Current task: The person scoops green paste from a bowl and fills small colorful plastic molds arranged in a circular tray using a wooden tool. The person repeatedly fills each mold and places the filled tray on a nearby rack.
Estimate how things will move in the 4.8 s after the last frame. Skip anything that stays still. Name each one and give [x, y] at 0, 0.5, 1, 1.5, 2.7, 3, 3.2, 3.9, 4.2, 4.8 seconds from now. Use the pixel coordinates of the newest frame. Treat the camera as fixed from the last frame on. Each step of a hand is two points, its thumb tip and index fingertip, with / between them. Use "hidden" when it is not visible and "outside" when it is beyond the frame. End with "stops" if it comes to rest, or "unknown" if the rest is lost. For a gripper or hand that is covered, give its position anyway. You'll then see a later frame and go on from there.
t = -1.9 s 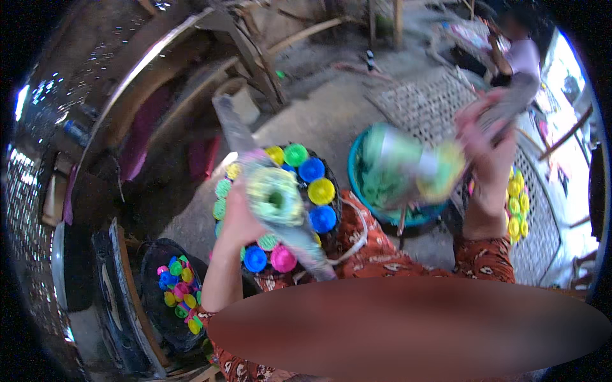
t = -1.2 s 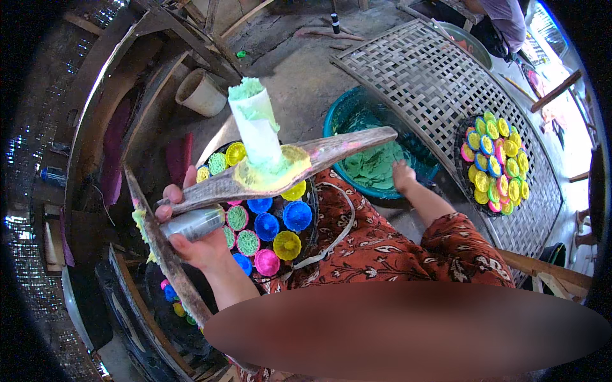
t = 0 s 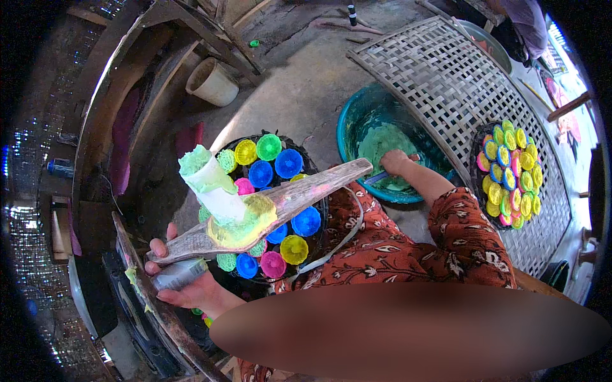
wooden-handled press barrel with metal tube: [143, 286] [147, 288] [342, 140] [330, 144] [282, 138] [334, 122] [288, 127] [325, 123] [285, 130] [160, 247]
wooden-handled white plunger: [241, 220] [246, 225] [366, 208] hidden [335, 184] [373, 177] [340, 153] [366, 167] [345, 181] [256, 237]
wooden-handled spatula: [394, 164] [396, 165] [442, 161] [380, 234] [404, 224] [343, 159] [377, 161] [345, 136] [361, 160] [403, 163]
left hand: [160, 299]/[150, 263] [166, 302]/[154, 257] [352, 164]/[342, 133] [341, 157]/[330, 128] [292, 133]/[293, 117] [329, 129]/[321, 110] [290, 122]/[289, 109] [324, 129]/[323, 111] [295, 123]/[302, 111] [180, 242]/[171, 222]
right hand: [388, 168]/[389, 166] [404, 164]/[403, 171] [469, 144]/[453, 151] [375, 172]/[376, 172] [432, 138]/[442, 122] [378, 141]/[376, 135] [402, 146]/[404, 137] [377, 120]/[385, 110] [383, 148]/[386, 136] [407, 149]/[413, 146]

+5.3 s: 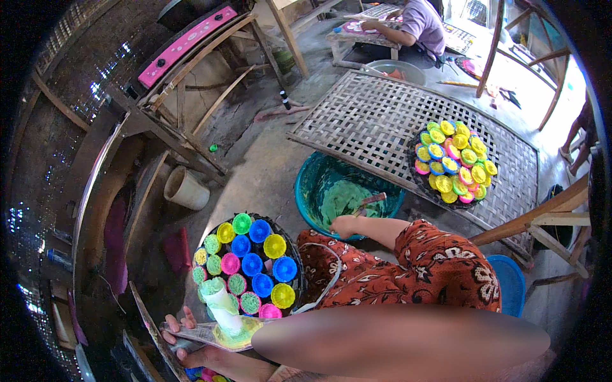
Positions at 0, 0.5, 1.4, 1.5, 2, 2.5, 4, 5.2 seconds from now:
wooden-handled press barrel with metal tube: [161, 344] [165, 341] [162, 340] [162, 328] [215, 305] [215, 287] [231, 304] [229, 309]
wooden-handled white plunger: [237, 332] [246, 325] [251, 324] [262, 316] [224, 255] [197, 299] [220, 289] [214, 291]
left hand: [180, 351]/[173, 337] [188, 347]/[178, 335] [192, 353]/[177, 336] [198, 348]/[181, 333] [233, 306]/[217, 286] [231, 294]/[204, 275] [159, 315]/[154, 289] [158, 326]/[151, 305]
right hand: [341, 234]/[332, 231] [350, 231]/[343, 228] [326, 231]/[313, 230] [300, 243]/[267, 278] [231, 280]/[213, 228] [240, 317]/[176, 299] [255, 270]/[276, 264] [237, 264]/[266, 271]

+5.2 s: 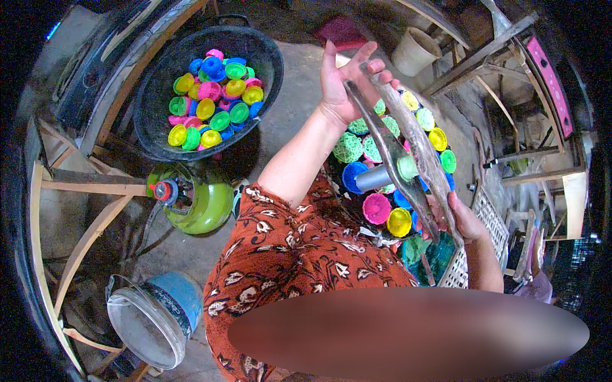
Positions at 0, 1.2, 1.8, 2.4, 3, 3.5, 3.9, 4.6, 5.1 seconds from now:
wooden-handled press barrel with metal tube: [396, 170] [385, 164] [424, 142] [468, 198] [478, 139] hidden hidden outside outside
wooden-handled white plunger: [424, 158] [394, 152] [434, 136] [492, 218] [536, 257] [472, 103] outside outside [260, 1]
left hand: [327, 41]/[376, 42] [308, 49]/[337, 60] [406, 129]/[416, 105] [458, 197]/[463, 186] [497, 142]/[502, 121] [467, 74]/[482, 41] [403, 48]/[380, 4] [353, 31]/outside outside
right hand: [453, 192]/[420, 201] [426, 191]/[418, 200] [439, 198]/[422, 181] [474, 226]/[511, 215] [533, 279]/[531, 287] [424, 220]/[419, 225] [399, 231]/[401, 235] [407, 261]/[406, 261] [422, 258]/[418, 266]

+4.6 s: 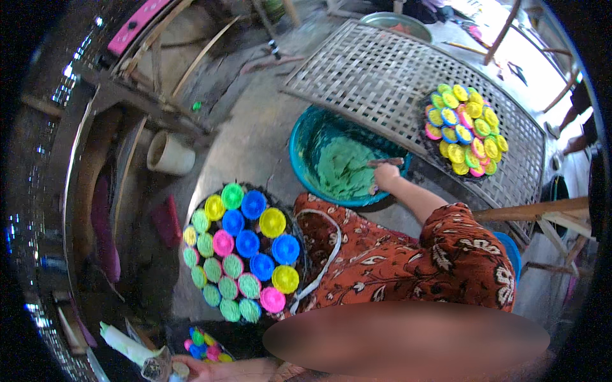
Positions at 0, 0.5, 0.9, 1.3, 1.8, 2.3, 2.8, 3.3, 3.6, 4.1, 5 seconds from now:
wooden-handled press barrel with metal tube: [143, 344] [151, 355] [164, 368] outside [130, 316] [272, 176] [305, 160] [260, 164] [284, 164] [251, 167] [287, 165]
wooden-handled white plunger: [155, 365] [169, 366] [171, 367] [174, 374] [217, 276] [309, 196] [301, 212] [296, 197] [289, 208] [288, 204] [293, 209]
wooden-handled spatula: [377, 163] [374, 166] [361, 152] [355, 170] [373, 163] [396, 137] [347, 125] [325, 130] [316, 147] [329, 106] [307, 148]
left hand: [170, 344]/[167, 381] outside/[156, 377] outside/[152, 379] [196, 373]/outside [146, 323]/[134, 293] [260, 153]/[269, 140] [306, 162]/[297, 141] [284, 161]/[272, 144] [287, 164]/[274, 144] [268, 161]/[262, 145] [287, 165]/[274, 145]
right hand: [379, 179]/[379, 178] [374, 166]/[384, 167] [363, 153]/[362, 153] [358, 175]/[357, 174] [375, 167]/[380, 171] [422, 141]/[394, 157] [379, 113]/[361, 99] [377, 110]/[367, 96] [350, 127]/[336, 117] [362, 106]/[360, 88] [320, 142]/[337, 122]

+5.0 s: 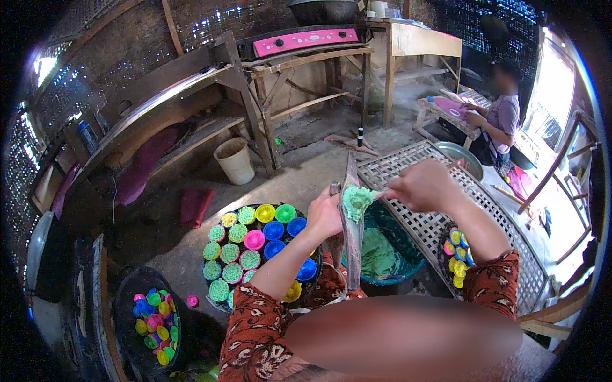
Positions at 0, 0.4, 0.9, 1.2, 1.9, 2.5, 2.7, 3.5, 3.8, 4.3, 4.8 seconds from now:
wooden-handled press barrel with metal tube: [353, 210] [332, 210] [338, 198] [346, 201] [321, 189] [244, 188] [221, 212] [242, 275] [239, 267] [255, 259] [247, 304]
wooden-handled white plunger: [338, 244] [338, 246] [356, 225] [358, 234] [339, 236] [304, 238] [306, 256] [272, 232] [261, 247] [266, 245] [253, 272]
wooden-handled spatula: [385, 194] [379, 196] [363, 199] [372, 185] [366, 219] [390, 228] [386, 237] [371, 269] [364, 282] stops
left hand: [353, 209]/[351, 193] [341, 214]/[337, 196] [336, 192]/[334, 187] [335, 189]/[333, 184] [324, 190]/[323, 186] [271, 203]/[269, 188] [248, 231]/[252, 210] [254, 282]/[247, 265] [249, 275]/[239, 254] [256, 266]/[249, 252] [154, 260]/[147, 209]
right hand: [392, 196]/[405, 191] [394, 203]/[384, 195] [377, 212]/[377, 209] [390, 203]/[395, 197] [379, 221]/[383, 215] [388, 233]/[399, 221] [354, 232]/[307, 252] [276, 219]/[261, 221] [267, 286]/[256, 208] [282, 285]/[267, 223] [316, 248]/[303, 290]

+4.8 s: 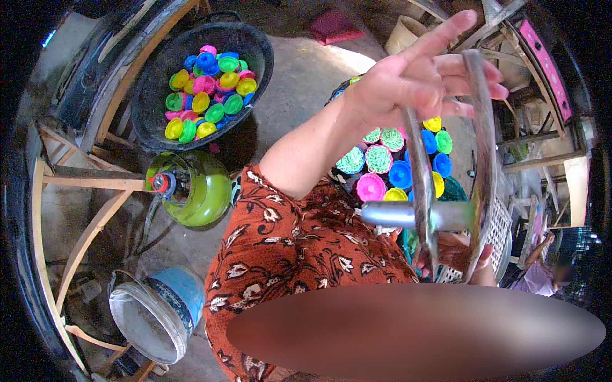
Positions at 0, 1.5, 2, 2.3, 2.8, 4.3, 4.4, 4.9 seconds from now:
wooden-handled press barrel with metal tube: [421, 212] [393, 177] [430, 174] [427, 168] [413, 159] [467, 153] [487, 176] [448, 214]
wooden-handled white plunger: [478, 212] [417, 167] [459, 167] [451, 164] [427, 150] [483, 153] [506, 178] [477, 261]
left hand: [423, 64]/[465, 23] [328, 51]/[372, 54] [365, 17]/[427, 28] [389, 46]/[425, 57] [362, 48]/[391, 53] [459, 155]/[458, 139] [465, 171]/[465, 159] [433, 203]/[442, 192]
right hand: [495, 239]/[421, 226] [442, 212]/[422, 202] [485, 203]/[443, 207] [470, 188]/[444, 202] [454, 175]/[439, 200] [478, 174]/[482, 169] [507, 166]/[522, 146] [493, 256]/[526, 241]

